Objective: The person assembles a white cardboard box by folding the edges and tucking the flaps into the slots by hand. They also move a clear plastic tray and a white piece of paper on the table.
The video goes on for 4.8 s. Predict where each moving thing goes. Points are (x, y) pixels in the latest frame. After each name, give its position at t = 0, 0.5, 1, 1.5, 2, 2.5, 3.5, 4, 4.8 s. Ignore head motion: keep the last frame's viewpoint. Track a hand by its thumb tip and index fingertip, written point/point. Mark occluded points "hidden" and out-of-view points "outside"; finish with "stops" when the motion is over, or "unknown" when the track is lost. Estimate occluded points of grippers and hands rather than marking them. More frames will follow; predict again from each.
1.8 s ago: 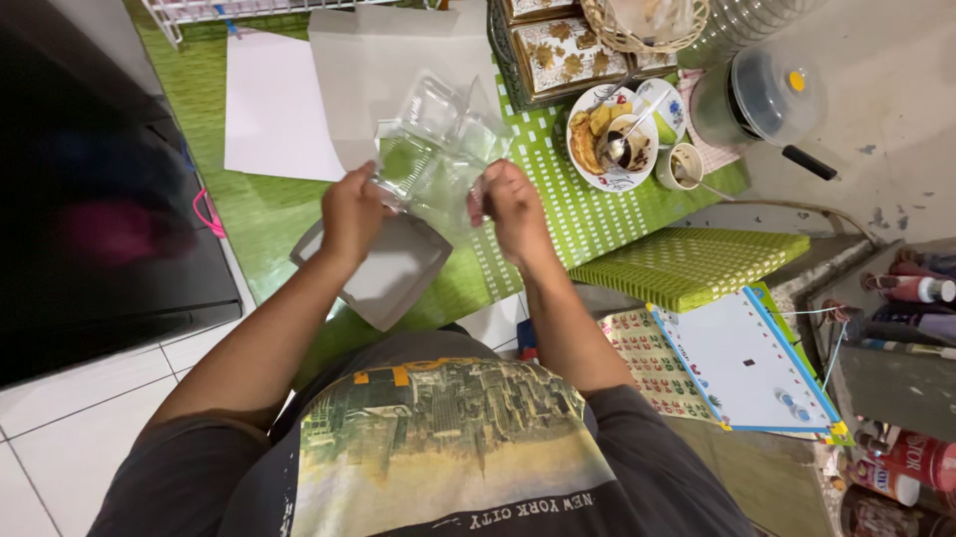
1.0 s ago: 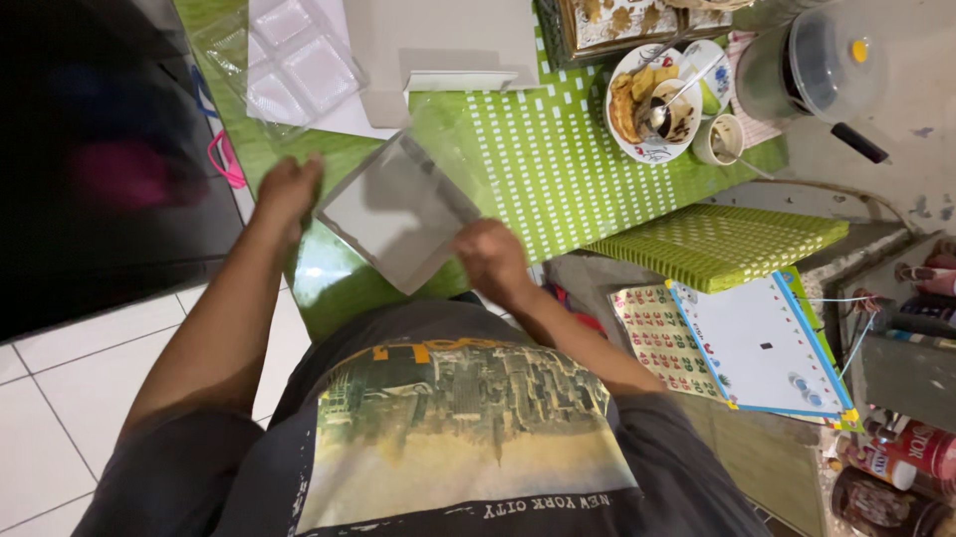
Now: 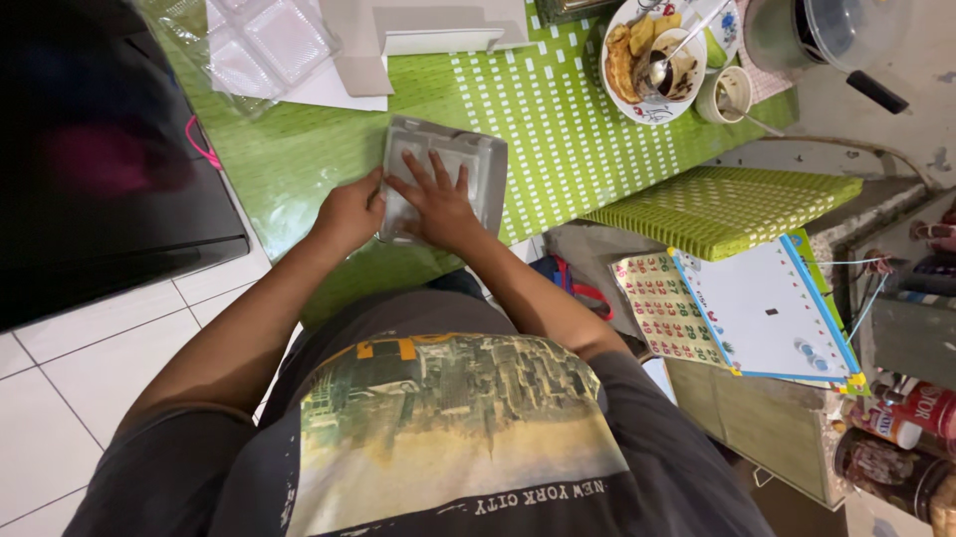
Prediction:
clear plastic four-compartment tray: (436, 180) (460, 187) (513, 174) (540, 166) (587, 161) (704, 147) (586, 149) (653, 118) outside
folded white cardboard box: (444, 183) (460, 185) (505, 178) (531, 170) (580, 165) (709, 152) (590, 153) (650, 124) outside
left hand: (381, 195)/(380, 166) (404, 203)/(399, 166) (437, 228)/(426, 168) (453, 233)/(448, 176) (476, 189)/(475, 157) (502, 265)/(502, 210) (472, 194)/(456, 92) (524, 167)/(495, 90) (563, 11)/outside
right hand: (403, 231)/(390, 179) (415, 238)/(412, 167) (477, 235)/(470, 156) (465, 215)/(476, 165) (505, 202)/(527, 158) (483, 185)/(504, 154) (591, 194)/(597, 177) (580, 171)/(608, 134) (733, 15)/outside

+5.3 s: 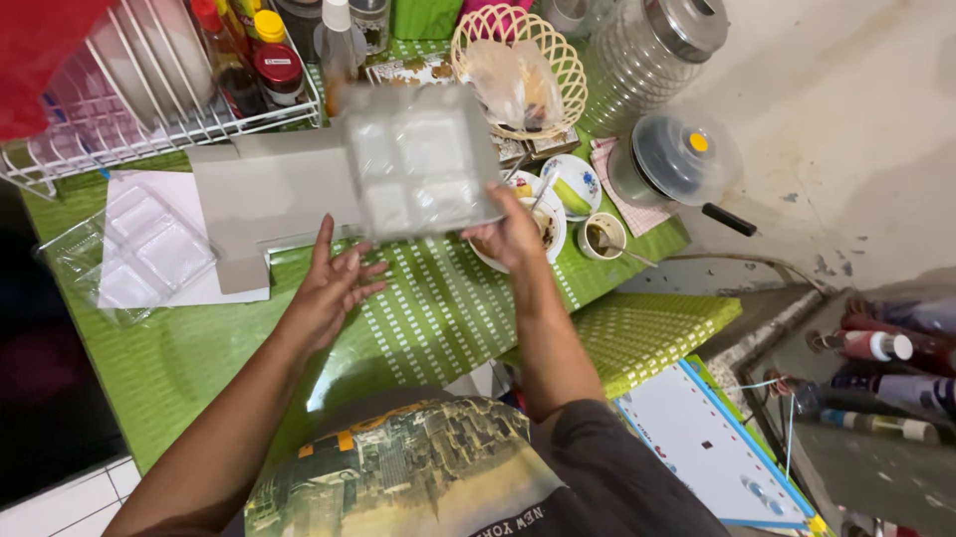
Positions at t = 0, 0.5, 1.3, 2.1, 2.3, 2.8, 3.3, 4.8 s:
clear plastic four-compartment tray: (415, 161) (510, 44) (470, 75) (470, 75) (470, 75) (470, 75) hidden hidden
folded white cardboard box: (420, 161) (506, 52) (470, 81) (470, 81) (470, 81) (470, 81) hidden hidden
white cardboard box blank: (276, 194) (276, 194) (276, 194) (302, 170) (302, 167) (311, 163) (347, 250) (359, 299)
left hand: (352, 258)/(323, 220) (308, 274)/(282, 237) (277, 303)/(244, 273) (273, 316)/(271, 301) (287, 302)/(274, 278) (331, 269)/(320, 227) (306, 303)/(240, 248) (331, 364)/(329, 358)
right hand: (490, 187)/(475, 176) (561, 75)/(544, 78) (433, 155)/(454, 137) (331, 214)/(328, 208) (333, 207)/(333, 206) (360, 188)/(356, 187) (432, 293)/(417, 284) (363, 375)/(354, 371)

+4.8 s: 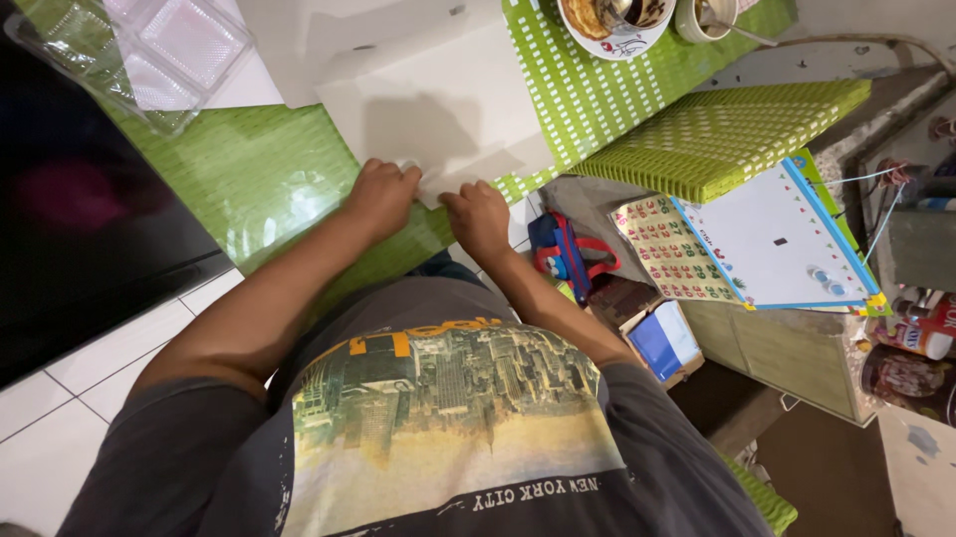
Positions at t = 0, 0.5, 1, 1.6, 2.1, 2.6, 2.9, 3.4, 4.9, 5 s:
white cardboard box blank: (436, 112) (444, 113) (439, 106) (437, 79) (442, 86) (429, 90) (431, 85) (433, 86) (412, 91) (407, 91)
left hand: (415, 192)/(412, 184) (426, 196)/(415, 197) (438, 176)/(428, 182) (440, 169)/(431, 180) (436, 170)/(426, 176) (433, 166)/(419, 172) (434, 163)/(420, 170) (438, 164)/(425, 171) (469, 146)/(463, 136) (456, 140)/(462, 136)
right hand: (452, 207)/(442, 202) (464, 201)/(478, 202) (457, 198)/(463, 206) (452, 177)/(454, 189) (444, 181)/(444, 194) (437, 177)/(441, 193) (432, 176)/(434, 190) (435, 174)/(437, 184) (514, 122)/(514, 129) (505, 122)/(506, 136)

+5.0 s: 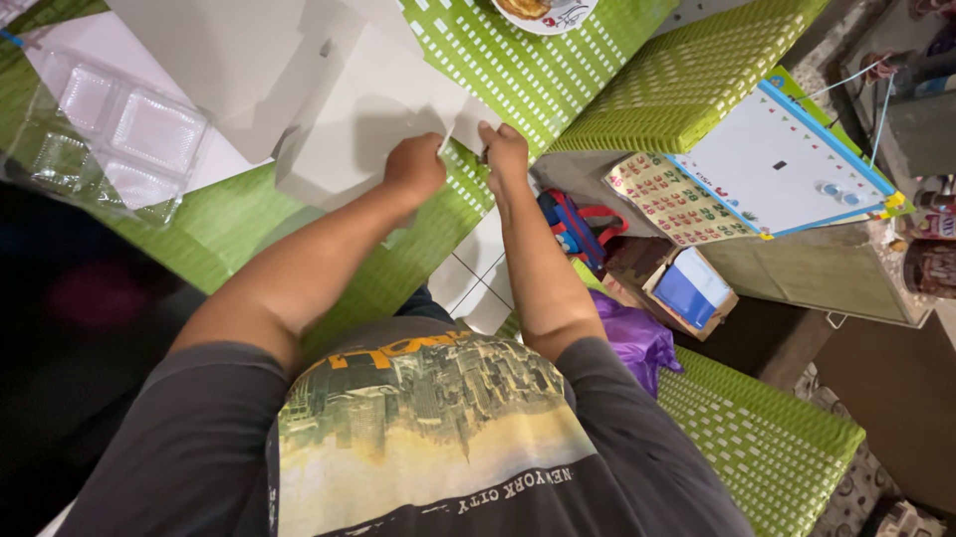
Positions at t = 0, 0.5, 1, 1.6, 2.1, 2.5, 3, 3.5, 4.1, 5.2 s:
white cardboard box blank: (378, 124) (356, 131) (358, 133) (353, 157) (333, 185) (332, 200) (345, 196) stops
left hand: (437, 157)/(442, 151) (420, 157)/(423, 141) (430, 161)/(430, 149) (437, 172)/(426, 173) (409, 159)/(412, 133) (407, 174)/(413, 162) (416, 197)/(413, 191) stops
right hand: (482, 124)/(486, 137) (461, 151)/(460, 152) (462, 146)/(459, 152) (441, 146)/(453, 145) (421, 193)/(425, 186) (421, 210)/(427, 227) (434, 191)/(432, 197) stops

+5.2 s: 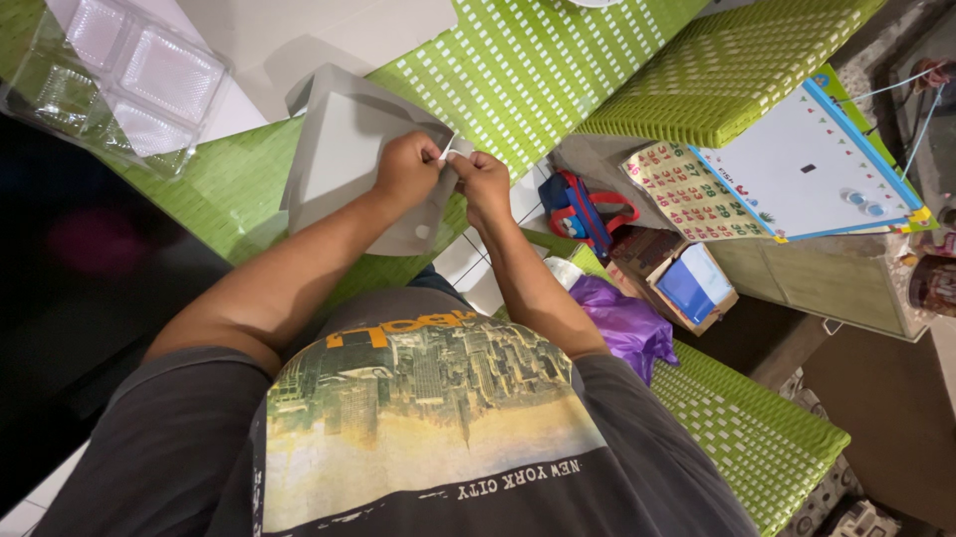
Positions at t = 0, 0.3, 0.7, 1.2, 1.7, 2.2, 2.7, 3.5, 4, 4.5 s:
white cardboard box blank: (367, 158) (368, 158) (368, 158) (372, 160) (376, 166) (376, 171) (364, 172) (362, 177) (363, 177) (403, 139)
left hand: (441, 159)/(435, 157) (443, 161)/(437, 159) (442, 158)/(434, 158) (441, 158)/(443, 155) (452, 169)/(451, 157) (452, 163)/(449, 155) (422, 171)/(415, 141) (302, 138)/(299, 114) (305, 143)/(305, 126) (316, 144)/(292, 107)
right hand: (452, 154)/(454, 164) (453, 156)/(454, 165) (460, 157)/(456, 164) (460, 158)/(458, 165) (460, 162)/(460, 168) (459, 164)/(461, 167) (461, 175)/(464, 172) (362, 72)/(344, 60) (383, 91)/(367, 81) (367, 220)/(368, 151)

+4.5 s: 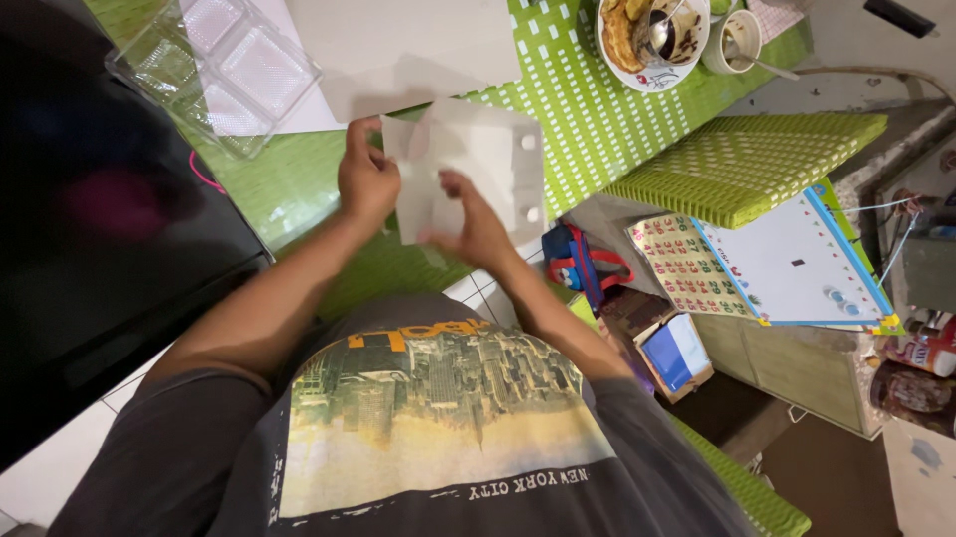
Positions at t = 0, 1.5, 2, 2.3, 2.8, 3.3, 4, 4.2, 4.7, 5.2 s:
white cardboard box blank: (466, 172) (473, 145) (486, 142) (509, 141) (501, 139) (497, 135) stops
left hand: (387, 162)/(375, 127) (473, 214)/(477, 206) (488, 210)/(478, 210) (503, 206)/(495, 205) (494, 208)/(490, 206) (489, 205)/(485, 203) (488, 204)/(483, 199) (487, 206)/(482, 200) (490, 207)/(484, 199) (494, 213)/(485, 203)
right hand: (425, 237)/(442, 177) (494, 224)/(506, 237) (508, 232)/(511, 238) (530, 225)/(527, 232) (511, 220)/(510, 228) (502, 215)/(503, 221) (499, 207)/(502, 219) stops

